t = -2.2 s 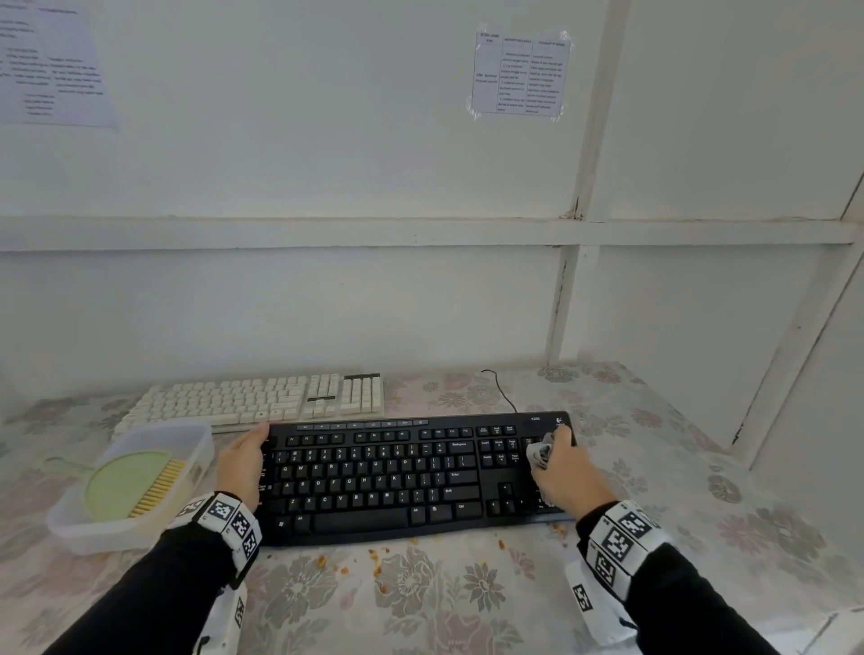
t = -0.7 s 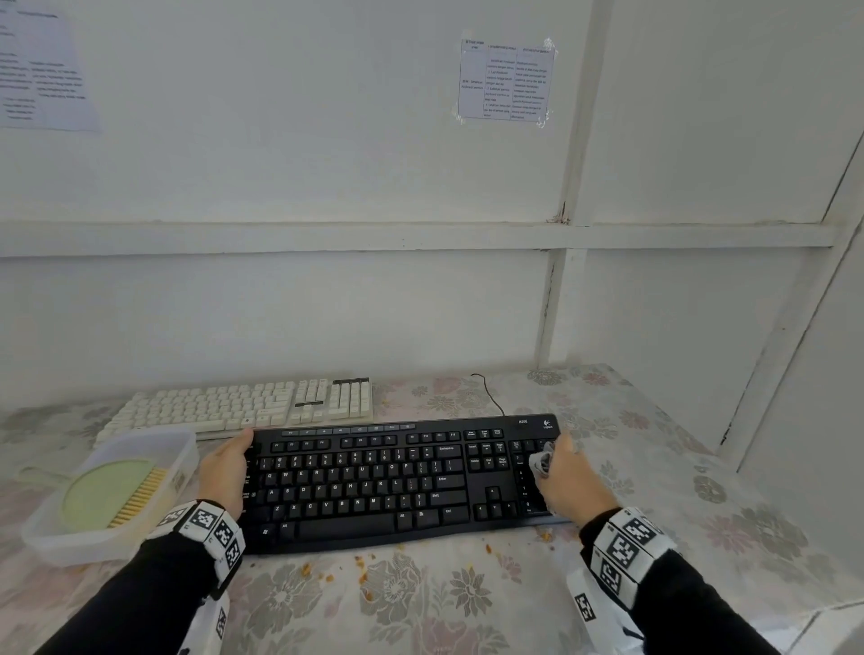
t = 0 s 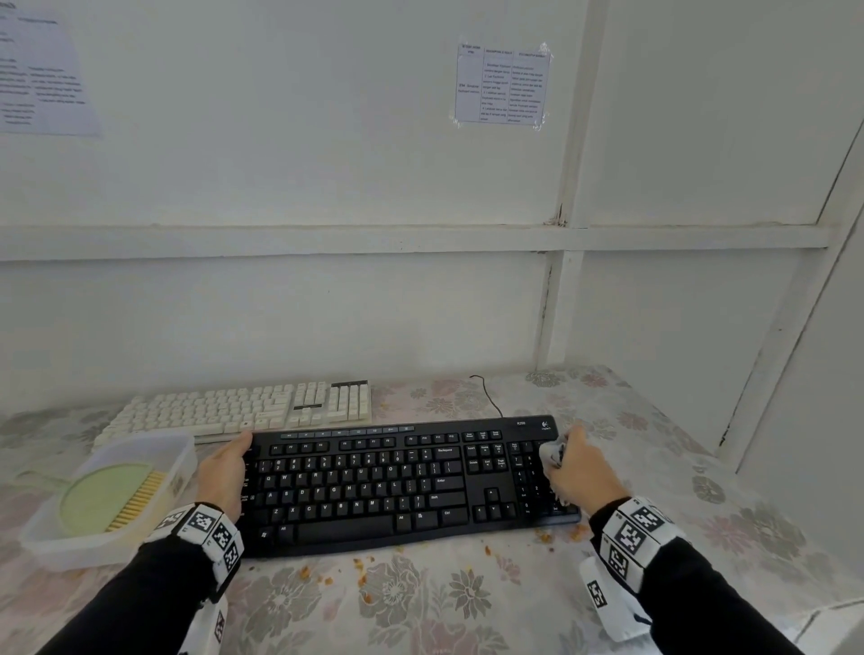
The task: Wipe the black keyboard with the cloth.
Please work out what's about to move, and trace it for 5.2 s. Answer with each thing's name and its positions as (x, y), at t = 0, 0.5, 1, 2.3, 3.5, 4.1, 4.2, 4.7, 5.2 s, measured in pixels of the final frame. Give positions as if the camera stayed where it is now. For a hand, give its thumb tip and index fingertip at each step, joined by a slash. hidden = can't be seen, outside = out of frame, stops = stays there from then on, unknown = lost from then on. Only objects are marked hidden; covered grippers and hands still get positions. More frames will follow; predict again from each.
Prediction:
grey cloth: (551, 458) (565, 474) (570, 485) (449, 526) (585, 485) (309, 534) (287, 550) (346, 522) (251, 553)
left hand: (248, 432)/(255, 438) (246, 430)/(253, 439) (247, 431)/(253, 439) (248, 432)/(253, 438) (249, 431)/(255, 438) (253, 447)/(275, 457) (252, 448)/(275, 460) (244, 446)/(268, 447) (241, 445)/(265, 446)
right hand: (548, 461)/(561, 445) (566, 467)/(570, 466) (567, 475)/(579, 471) (461, 528)/(442, 520) (598, 495)/(580, 487) (318, 541)/(303, 518) (293, 551)/(282, 528) (352, 519)/(347, 507) (264, 544)/(256, 526)

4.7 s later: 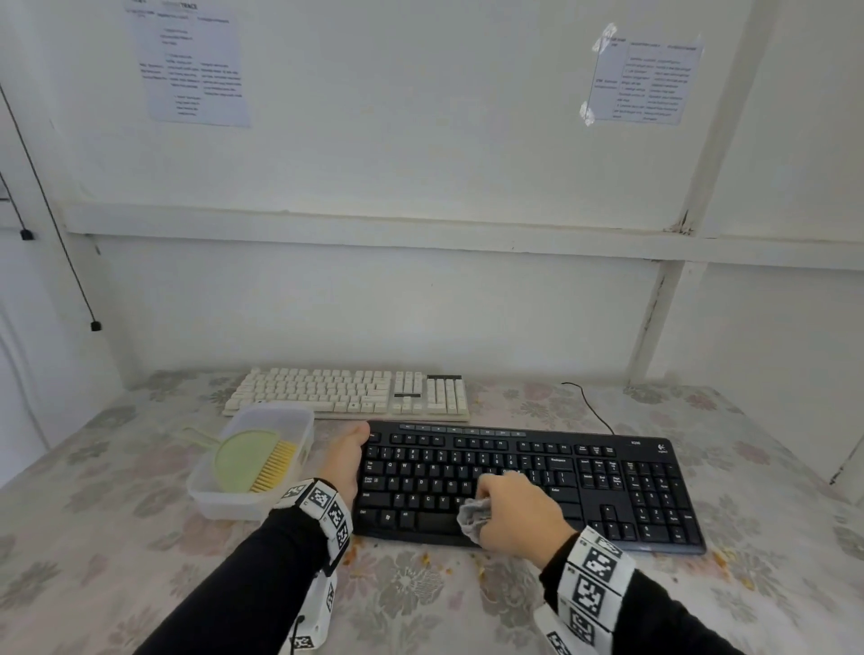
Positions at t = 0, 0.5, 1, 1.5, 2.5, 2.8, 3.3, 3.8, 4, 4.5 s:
grey cloth: (474, 519) (384, 533) (365, 527) (512, 535) (378, 497) (419, 500) (497, 499) (514, 479) (423, 492) (415, 497)
right hand: (479, 517)/(475, 505) (396, 527)/(386, 509) (369, 543)/(368, 510) (531, 539)/(512, 530) (391, 504)/(364, 478) (432, 498)/(403, 489) (509, 494)/(487, 498) (518, 493)/(498, 466) (428, 496)/(408, 473) (427, 495)/(404, 477)

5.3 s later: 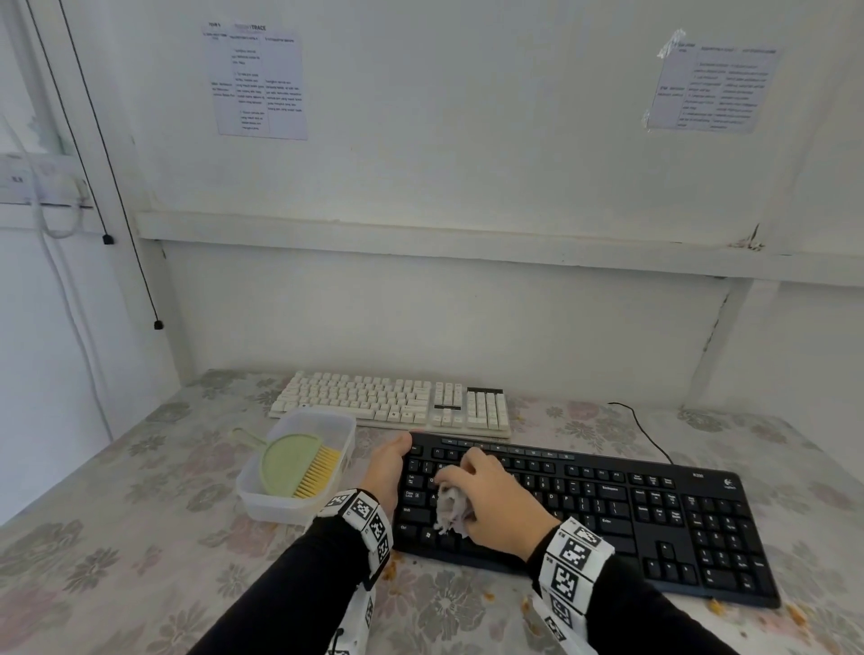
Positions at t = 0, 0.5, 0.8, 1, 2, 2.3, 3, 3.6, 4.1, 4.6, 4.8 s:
grey cloth: (451, 509) (461, 501) (420, 498) (459, 526) (497, 534) (487, 544) (441, 480) (425, 453) (412, 459) (416, 563) (416, 477)
right hand: (453, 518)/(434, 479) (468, 512)/(470, 471) (444, 506)/(425, 469) (480, 516)/(460, 497) (514, 538)/(474, 509) (508, 543)/(467, 526) (458, 496)/(434, 445) (443, 464)/(428, 427) (433, 470)/(414, 438) (449, 546)/(421, 529) (440, 484)/(419, 456)

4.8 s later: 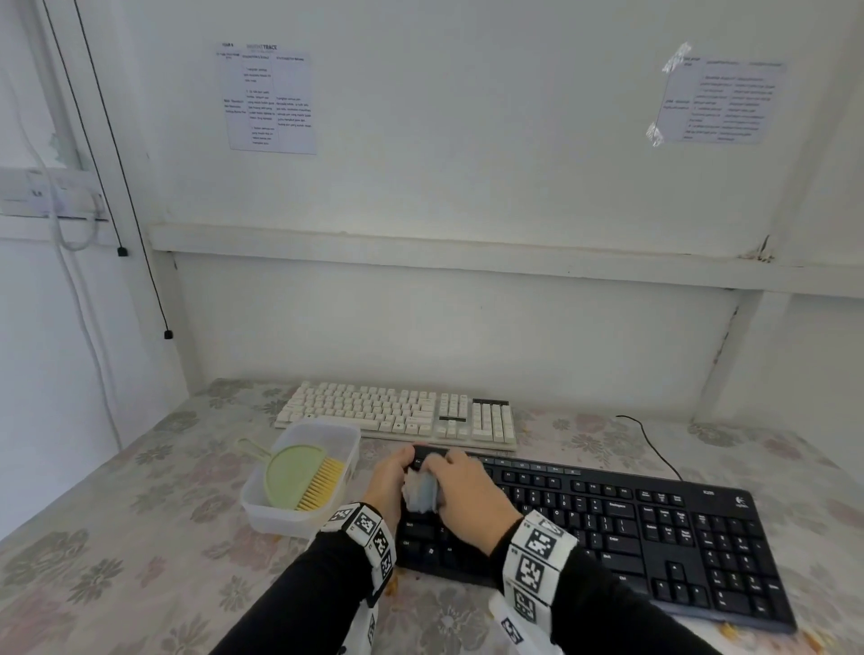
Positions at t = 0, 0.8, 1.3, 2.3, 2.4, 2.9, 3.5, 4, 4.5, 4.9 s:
black keyboard: (589, 532) (575, 533) (566, 532) (581, 531) (582, 532) (566, 533) (566, 532) (586, 531) (584, 532) (576, 532)
grey cloth: (420, 492) (656, 517) (676, 495) (510, 523) (528, 525) (665, 547) (711, 521) (422, 529) (464, 539) (568, 553)
right hand: (444, 499)/(423, 470) (665, 524)/(652, 509) (697, 513)/(682, 476) (521, 527)/(514, 496) (539, 527)/(531, 499) (683, 547)/(661, 529) (728, 536)/(711, 507) (447, 529)/(428, 498) (491, 536)/(476, 502) (580, 542)/(572, 530)

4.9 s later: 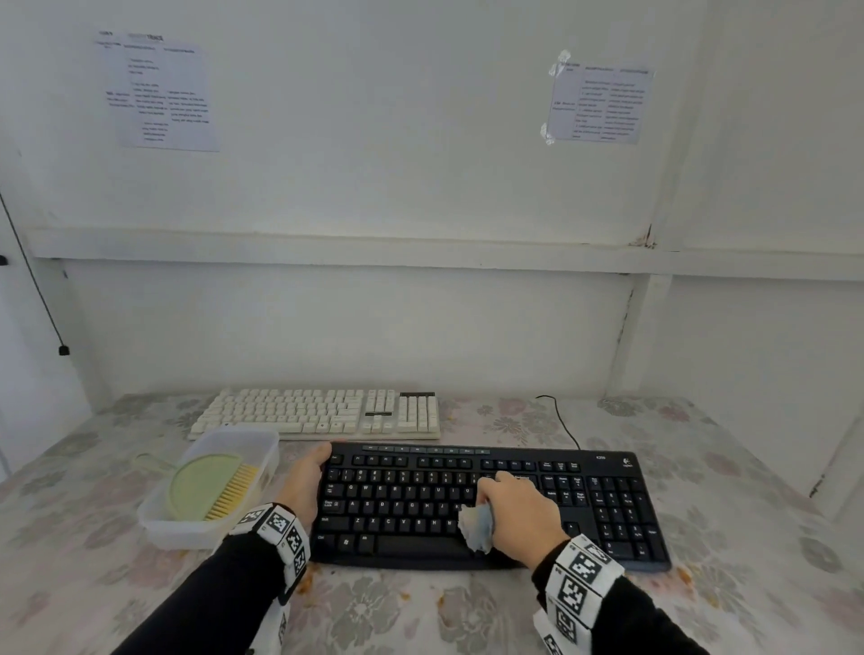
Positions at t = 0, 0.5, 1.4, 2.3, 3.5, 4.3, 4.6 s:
grey cloth: (475, 527) (600, 526) (366, 524) (397, 555) (619, 550) (654, 532) (565, 501)
right hand: (486, 515)/(478, 505) (628, 517)/(606, 514) (380, 533)/(371, 497) (421, 544)/(409, 511) (645, 537)/(627, 531) (682, 519)/(653, 510) (572, 503)/(561, 485)

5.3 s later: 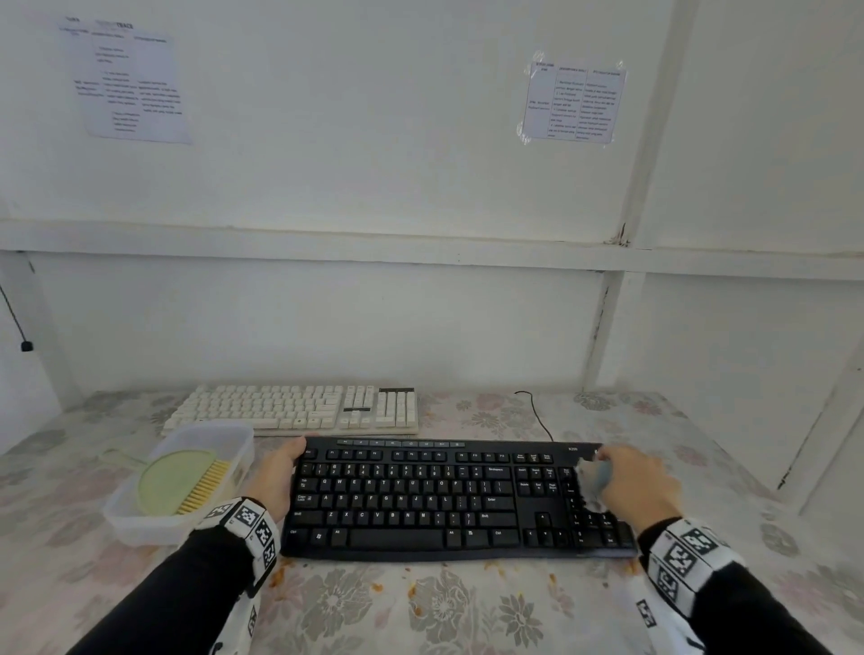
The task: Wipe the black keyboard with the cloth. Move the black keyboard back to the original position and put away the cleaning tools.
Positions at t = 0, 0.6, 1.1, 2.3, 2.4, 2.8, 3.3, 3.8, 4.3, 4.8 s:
black keyboard: (458, 497) (473, 499) (479, 502) (452, 506) (452, 505) (452, 506) (452, 502) (502, 503) stops
grey cloth: (591, 482) (344, 522) (328, 515) (585, 519) (587, 515) (595, 515) (545, 481) (279, 416) (187, 448) (179, 452)
small green dustpan with yellow-bristled brush: (178, 482) (178, 482) (178, 482) (178, 482) (178, 482) (178, 482) (178, 482) (178, 482) (178, 482) (157, 475)
left hand: (297, 440)/(317, 452) (303, 442)/(327, 448) (306, 445)/(327, 445) (302, 470)/(324, 464) (301, 473)/(322, 464) (295, 492)/(324, 472) (303, 492)/(319, 481) (188, 417)/(175, 397) (91, 515)/(129, 467) (122, 532)/(171, 472)
right hand: (601, 490)/(591, 471) (365, 515)/(360, 488) (340, 516)/(337, 483) (609, 505)/(588, 506) (605, 499)/(593, 499) (607, 496)/(604, 511) (544, 486)/(559, 461) (280, 421)/(301, 394) (181, 461)/(201, 420) (183, 463)/(199, 424)

